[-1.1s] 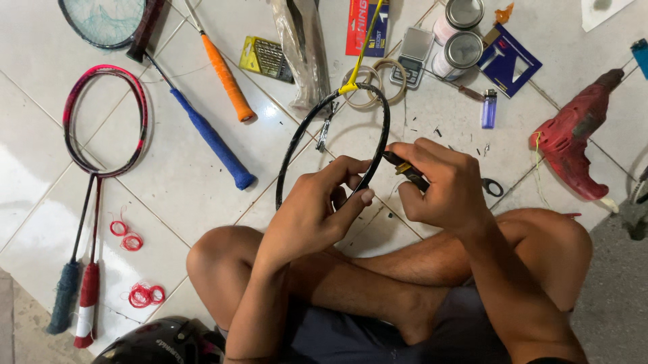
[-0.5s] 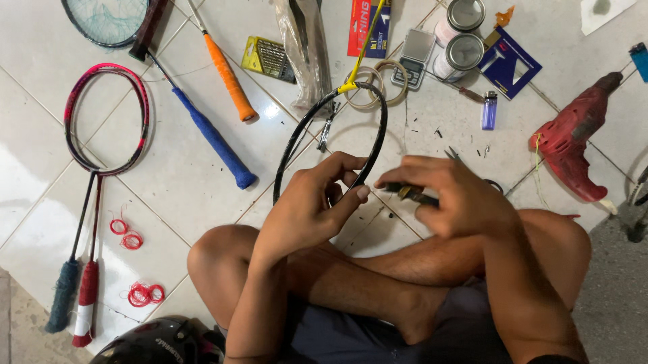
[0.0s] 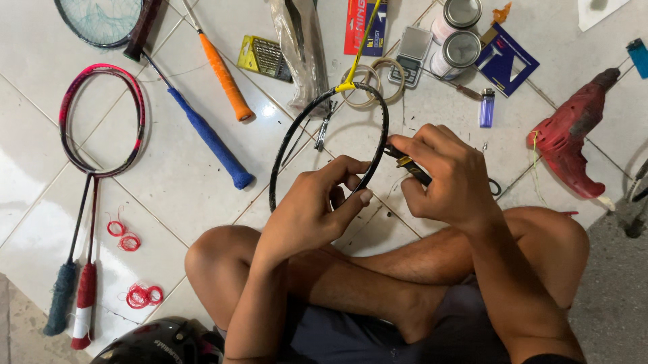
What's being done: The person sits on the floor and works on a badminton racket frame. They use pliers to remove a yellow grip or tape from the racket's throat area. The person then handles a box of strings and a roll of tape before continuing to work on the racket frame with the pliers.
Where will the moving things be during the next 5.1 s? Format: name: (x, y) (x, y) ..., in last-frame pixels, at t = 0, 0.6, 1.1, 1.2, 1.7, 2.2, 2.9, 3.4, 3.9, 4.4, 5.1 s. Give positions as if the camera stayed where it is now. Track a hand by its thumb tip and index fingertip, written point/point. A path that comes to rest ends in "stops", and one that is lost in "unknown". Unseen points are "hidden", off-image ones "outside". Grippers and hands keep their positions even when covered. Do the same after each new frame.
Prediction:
black and yellow badminton racket: (330, 152) (332, 152) (332, 152) (333, 151) (335, 151) (335, 153) (368, 129) (370, 130) (371, 129) (362, 156) (346, 151)
yellow and black pliers: (407, 163) (407, 166) (405, 165) (407, 163) (415, 160) (427, 135) (488, 132) (490, 132) (488, 131) (444, 132) (419, 165)
left hand: (364, 191)/(367, 172) (365, 192)/(369, 175) (367, 191)/(370, 175) (368, 190)/(369, 175) (366, 191)/(369, 169) (376, 201)/(380, 178) (411, 218)/(413, 206) (414, 220)/(417, 206) (420, 217)/(426, 168) (402, 207)/(415, 153) (374, 191)/(387, 142)
right hand: (418, 177)/(384, 139) (416, 173)/(385, 146) (415, 174)/(386, 146) (413, 175)/(385, 148) (431, 189)/(397, 165) (422, 117)/(404, 114) (454, 141)/(468, 85) (456, 141)/(469, 84) (453, 142)/(467, 85) (416, 132)/(419, 108) (433, 186)/(405, 140)

